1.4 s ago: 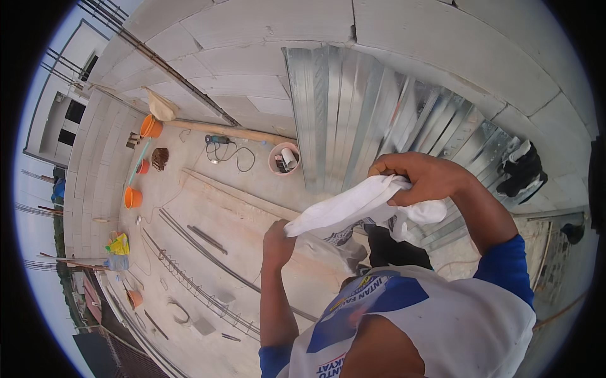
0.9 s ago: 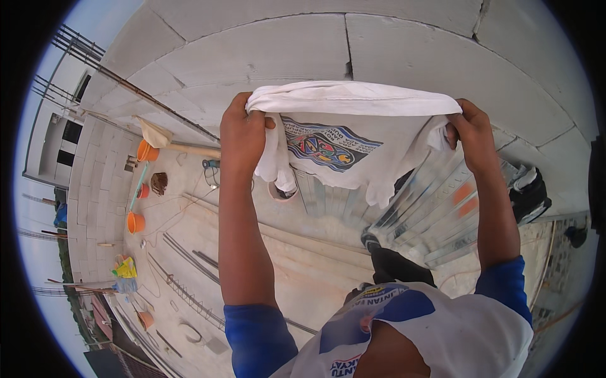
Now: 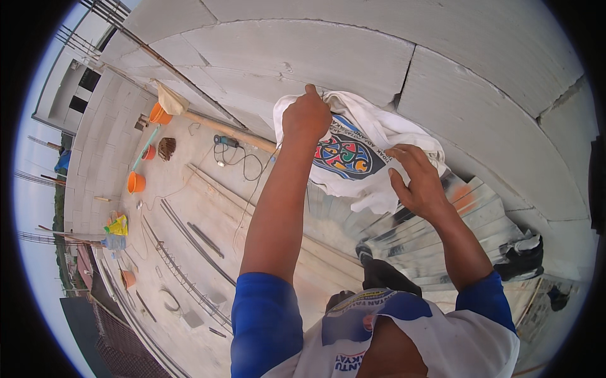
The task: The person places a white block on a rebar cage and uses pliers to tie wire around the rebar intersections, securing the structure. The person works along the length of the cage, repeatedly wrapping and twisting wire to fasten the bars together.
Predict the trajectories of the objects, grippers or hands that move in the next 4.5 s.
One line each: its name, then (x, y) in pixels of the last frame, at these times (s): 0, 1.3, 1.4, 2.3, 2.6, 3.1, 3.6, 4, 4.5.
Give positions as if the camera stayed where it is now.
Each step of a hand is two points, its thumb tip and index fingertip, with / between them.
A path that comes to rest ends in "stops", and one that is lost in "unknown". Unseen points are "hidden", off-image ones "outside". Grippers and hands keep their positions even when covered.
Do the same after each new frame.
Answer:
white T-shirt with colorful print: (358, 151) (368, 144) (368, 144) (368, 144) (368, 144) (368, 144) (368, 144) (368, 144) hidden
length of thin tie wire: (305, 156) (226, 308) (217, 313) (144, 322) (128, 316) (128, 297) (123, 288) (133, 291) (159, 327)
left hand: (322, 106)/(310, 99) (219, 317)/(231, 314) (212, 322)/(222, 317) (148, 329)/(153, 330) (141, 334)/(144, 334) (132, 325)/(135, 325) (123, 309)/(126, 310) (132, 299)/(135, 298) (141, 304)/(141, 307)
right hand: (393, 171)/(394, 148) (230, 304)/(231, 302) (221, 311)/(224, 310) (134, 312)/(138, 313) (107, 285)/(110, 287) (114, 248)/(116, 245) (113, 240)/(114, 237) (112, 263)/(114, 261) (155, 329)/(159, 331)

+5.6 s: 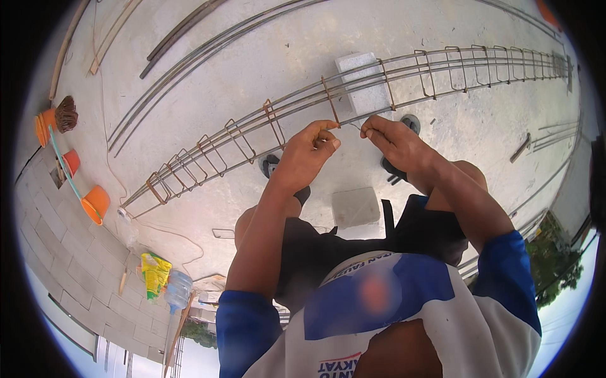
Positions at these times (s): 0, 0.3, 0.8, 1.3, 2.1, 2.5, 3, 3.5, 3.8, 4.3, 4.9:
length of thin tie wire: (352, 125) (340, 129) (397, 115) (356, 128) (353, 141) (340, 125) (338, 119) (360, 146) (361, 144) (366, 140) (366, 142)
left hand: (336, 141)/(332, 128) (333, 126)/(331, 124) (235, 109)/(240, 106) (286, 127)/(288, 123) (314, 122)/(306, 110) (329, 123)/(322, 109) (333, 105)/(327, 102) (333, 115)/(331, 113) (327, 134)/(326, 131) (326, 124)/(321, 123) (325, 115)/(321, 117)
right hand: (371, 132)/(365, 133) (349, 133)/(348, 133) (347, 133)/(333, 118) (372, 137)/(360, 123) (362, 153)/(354, 142) (341, 130)/(336, 120) (335, 118)/(332, 114) (333, 122)/(335, 123) (332, 122)/(334, 124) (336, 122)/(336, 121) (338, 128)/(338, 128)

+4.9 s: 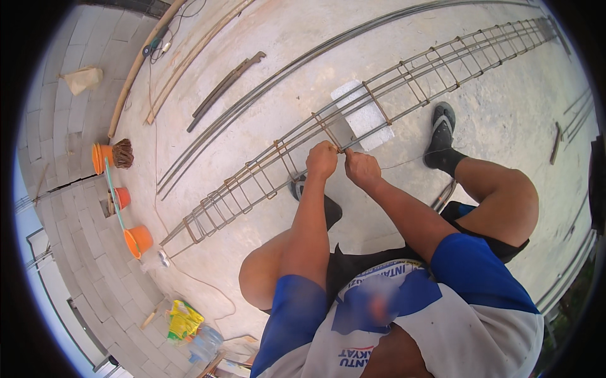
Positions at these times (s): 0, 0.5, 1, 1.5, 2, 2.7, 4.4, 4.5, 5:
length of thin tie wire: (381, 168) (381, 163) (382, 158) (387, 152) (387, 154) (388, 153) (384, 167) stops
left hand: (333, 145)/(332, 150) (336, 147)/(333, 151) (340, 152)/(340, 156) (341, 154)/(343, 160) (337, 154)/(338, 152) (332, 144)/(340, 143) (334, 152)/(333, 157) (334, 146)/(330, 149) (343, 145)/(344, 148)

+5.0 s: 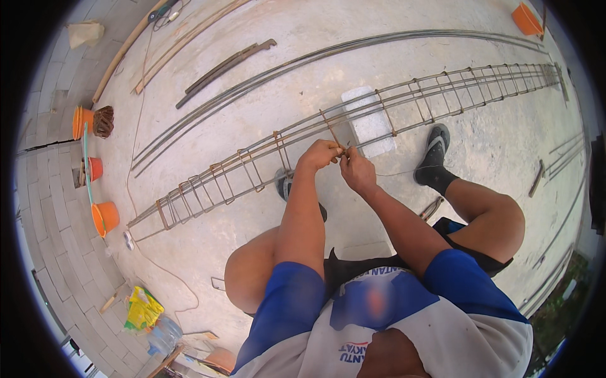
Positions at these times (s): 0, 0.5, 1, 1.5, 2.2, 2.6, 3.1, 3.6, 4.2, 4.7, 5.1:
length of thin tie wire: (381, 175) (381, 174) (381, 174) (383, 173) (385, 170) (387, 174) (368, 155) (360, 155) (366, 155) (385, 174) (387, 179)
left hand: (342, 149)/(341, 152) (342, 150)/(344, 150) (339, 152)/(340, 152) (344, 149)/(343, 148) (349, 148)/(349, 146) (351, 147)/(350, 146) (354, 147)/(352, 146) (355, 146)/(353, 145) (354, 146)/(354, 145) (349, 145)/(347, 146) (352, 146)/(349, 152)
right hand: (344, 156)/(349, 156) (345, 157)/(350, 155) (345, 156)/(347, 146) (347, 154)/(350, 146) (353, 152)/(355, 140) (352, 153)/(358, 145) (367, 156)/(370, 158) (353, 157)/(355, 155) (359, 156)/(364, 159) (421, 128)/(417, 117) (454, 197)/(454, 202)

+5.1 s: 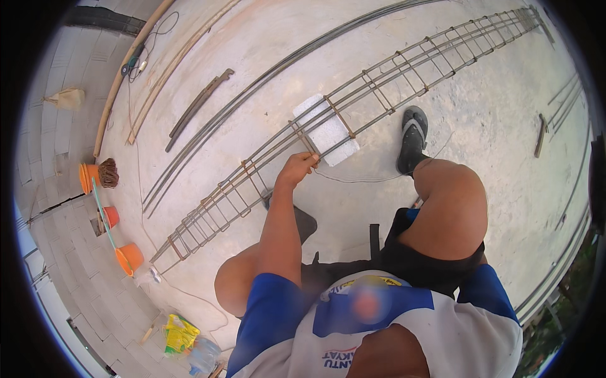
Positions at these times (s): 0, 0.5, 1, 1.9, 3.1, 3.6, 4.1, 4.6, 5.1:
length of thin tie wire: (360, 181) (361, 186) (366, 176) (341, 166) (344, 168) (337, 174) hidden hidden hidden
black-handled pincer pliers: (417, 203) (457, 193) (502, 180) (329, 176) (326, 186) (331, 197) (343, 188) (338, 178) (345, 176)
left hand: (316, 157)/(317, 163) (314, 159)/(314, 166) (316, 155)/(316, 162) (342, 160)/(348, 160) (326, 144)/(327, 149) (321, 149)/(322, 152) (347, 173)/(350, 163) (317, 146)/(315, 148) (322, 145)/(321, 147)
right hand: (446, 179)/(448, 184) (434, 195)/(435, 198) (485, 190)/(480, 184) (364, 167)/(366, 163) (350, 183)/(359, 185) (341, 188)/(342, 198) (355, 186)/(364, 177) (367, 163)/(370, 155) (373, 165)/(377, 161)

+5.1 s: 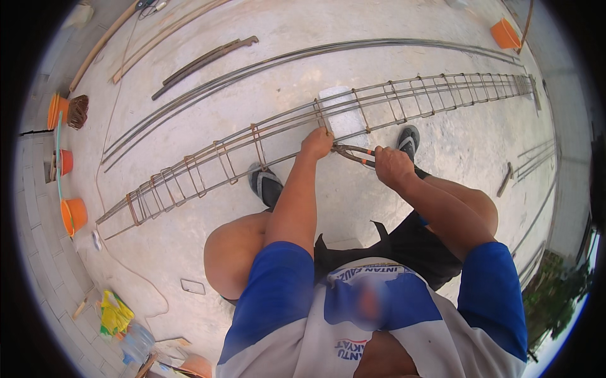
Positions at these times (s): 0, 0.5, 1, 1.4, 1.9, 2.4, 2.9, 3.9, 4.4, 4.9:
length of thin tie wire: hidden (325, 193) (342, 220) (344, 217) (347, 213) (354, 222) (415, 176) (387, 202) (356, 159) (377, 140)
black-handled pincer pliers: (367, 159) (344, 181) (352, 181) (361, 174) (361, 174) (360, 175) (356, 178) (355, 178) (330, 153) (307, 162)
left hand: (331, 133)/(326, 135) (327, 135)/(323, 134) (348, 175)/(357, 167) (359, 170)/(365, 167) (361, 175)/(364, 161) (360, 173)/(367, 163) (355, 174)/(361, 163) (352, 157)/(351, 149) (314, 129)/(317, 127) (308, 142)/(316, 122)
right hand: (380, 161)/(383, 159) (340, 193)/(343, 198) (353, 195)/(354, 190) (365, 189)/(376, 175) (363, 190)/(365, 195) (367, 194)/(376, 181) (359, 184)/(364, 194) (364, 185)/(361, 190) (355, 188)/(362, 166) (400, 136)/(398, 134)

